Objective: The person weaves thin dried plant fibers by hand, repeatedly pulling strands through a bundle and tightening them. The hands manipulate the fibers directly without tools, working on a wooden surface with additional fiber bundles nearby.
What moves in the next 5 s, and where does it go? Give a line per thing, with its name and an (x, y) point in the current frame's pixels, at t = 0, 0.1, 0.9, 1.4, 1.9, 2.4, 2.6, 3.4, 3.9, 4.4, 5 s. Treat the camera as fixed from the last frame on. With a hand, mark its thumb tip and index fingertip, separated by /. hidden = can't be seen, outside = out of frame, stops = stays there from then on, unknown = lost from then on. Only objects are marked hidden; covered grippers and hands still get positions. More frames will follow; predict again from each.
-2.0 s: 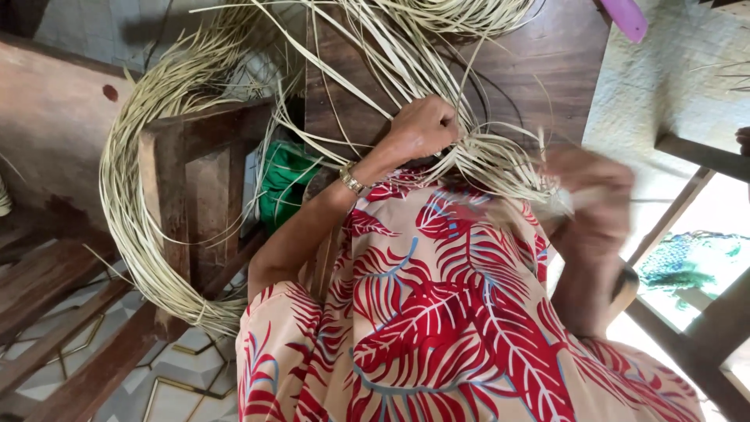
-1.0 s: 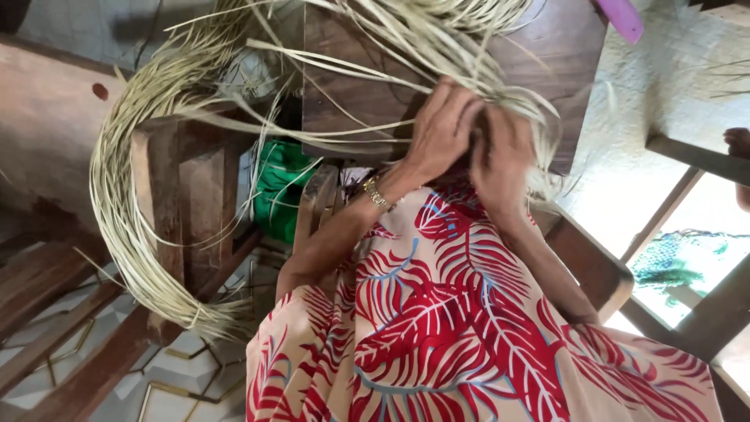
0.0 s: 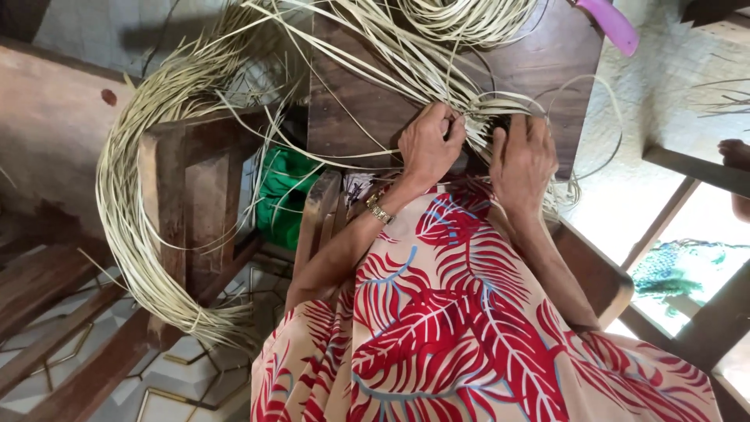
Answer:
partly woven fiber bundle: (469, 113) (467, 113) (460, 114) (450, 136) (450, 136) (450, 136) (450, 136) (460, 163) (422, 128) (420, 126) (416, 125)
U-shaped bundle of dried fibers: (471, 21) (471, 21) (471, 21) (471, 21) (508, 35) (512, 82) (516, 86) (512, 109) (586, 78) (568, 89) (568, 89)
left hand: (460, 120)/(451, 123) (460, 121)/(451, 124) (464, 121)/(456, 124) (490, 62)/(442, 1) (538, 89)/(519, 27) (542, 150)/(533, 110) (548, 149)/(539, 89) (482, 154)/(470, 156) (433, 123)/(428, 126) (434, 123)/(435, 121) (430, 119)/(429, 115)
right hand: (501, 129)/(511, 114) (510, 126)/(520, 110) (542, 107)/(535, 103) (539, 42)/(536, 30) outside (559, 30)/(559, 4) (565, 36)/outside (480, 90)/(493, 64) (589, 35)/(604, 48) (443, 131)/(437, 125) (431, 133)/(435, 113)

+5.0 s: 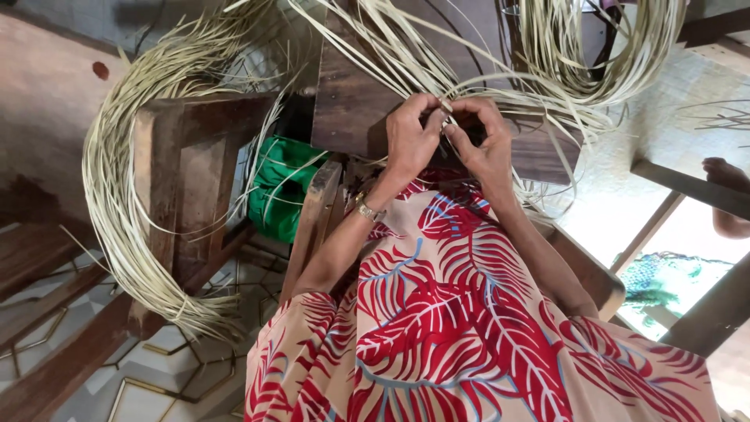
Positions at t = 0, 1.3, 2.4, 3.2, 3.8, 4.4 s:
partly woven fiber bundle: (448, 105) (454, 119) (465, 123) (476, 124) (487, 123) (479, 124)
left hand: (441, 113)/(441, 108) (439, 122)/(432, 127) (445, 134)/(445, 136) (454, 137)/(456, 139) (460, 151)/(461, 142) (457, 144)/(455, 144)
right hand: (445, 124)/(451, 104) (463, 121)/(458, 109) (451, 149)/(453, 149) (465, 149)/(464, 148) (480, 135)/(478, 137) (481, 143)/(482, 140)

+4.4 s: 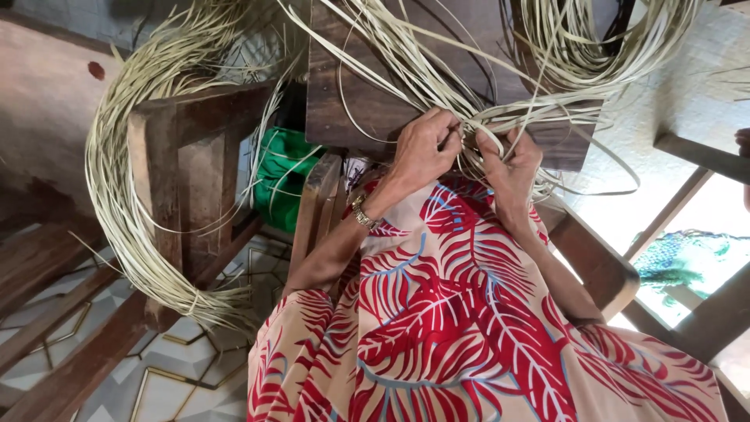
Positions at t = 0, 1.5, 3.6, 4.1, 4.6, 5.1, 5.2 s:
partly woven fiber bundle: (468, 127) (478, 129) (480, 136) (474, 139) (470, 137) stops
left hand: (456, 136)/(454, 135) (464, 129)/(461, 136) (471, 124)/(460, 127) (461, 141)/(458, 139) (459, 151)/(458, 147) stops
right hand: (482, 134)/(484, 130) outside/(748, 131) (525, 163)/(507, 136) (478, 161)/(487, 143) (469, 158)/(474, 151) (467, 137)/(470, 130) (472, 132)/(476, 124)

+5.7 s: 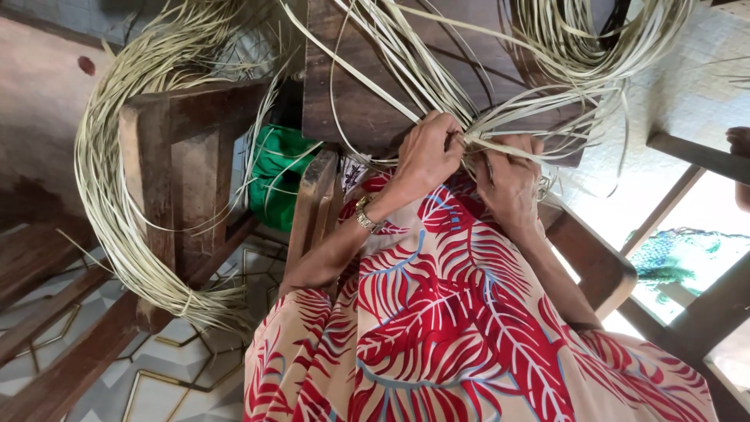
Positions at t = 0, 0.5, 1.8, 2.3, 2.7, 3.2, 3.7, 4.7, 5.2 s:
partly woven fiber bundle: (468, 137) (471, 135) (464, 122) (475, 130) (476, 121) (473, 106) (469, 104) (469, 114) (471, 117)
U-shaped bundle of dried fibers: (586, 68) (586, 68) (586, 68) (586, 68) (586, 68) (586, 68) (586, 68) (586, 68) (608, 66)
left hand: (458, 142)/(457, 139) (465, 159)/(463, 143) (462, 130)/(465, 128) (465, 131)/(463, 132) (467, 123)/(453, 131) (466, 112)/(459, 113) (461, 94)/(452, 102) (461, 109)/(440, 129) (461, 115)/(443, 131)
right hand: (478, 154)/(477, 147) (470, 119)/(479, 122) (443, 158)/(445, 148) (570, 205)/(572, 212) outside/(736, 136) (460, 156)/(475, 125) (456, 146)/(467, 117) (561, 168)/(547, 155) (600, 29)/(613, 31)

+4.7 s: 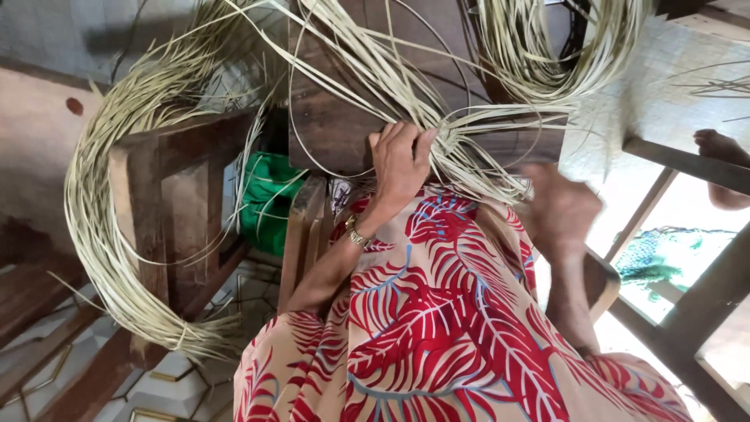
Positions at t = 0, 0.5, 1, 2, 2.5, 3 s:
single dried fiber strand: hidden hidden hidden (403, 147) (339, 127) (352, 126)
left hand: (434, 130)/(417, 150) (435, 136)/(420, 152) (438, 142)/(422, 151) (398, 186)/(410, 193) (332, 155)/(338, 168) (361, 149)/(362, 153)
right hand: (534, 179)/(520, 168) (554, 53)/(566, 54) (536, 50)/(546, 57) (487, 175)/(490, 175) (668, 94)/(655, 103) outside

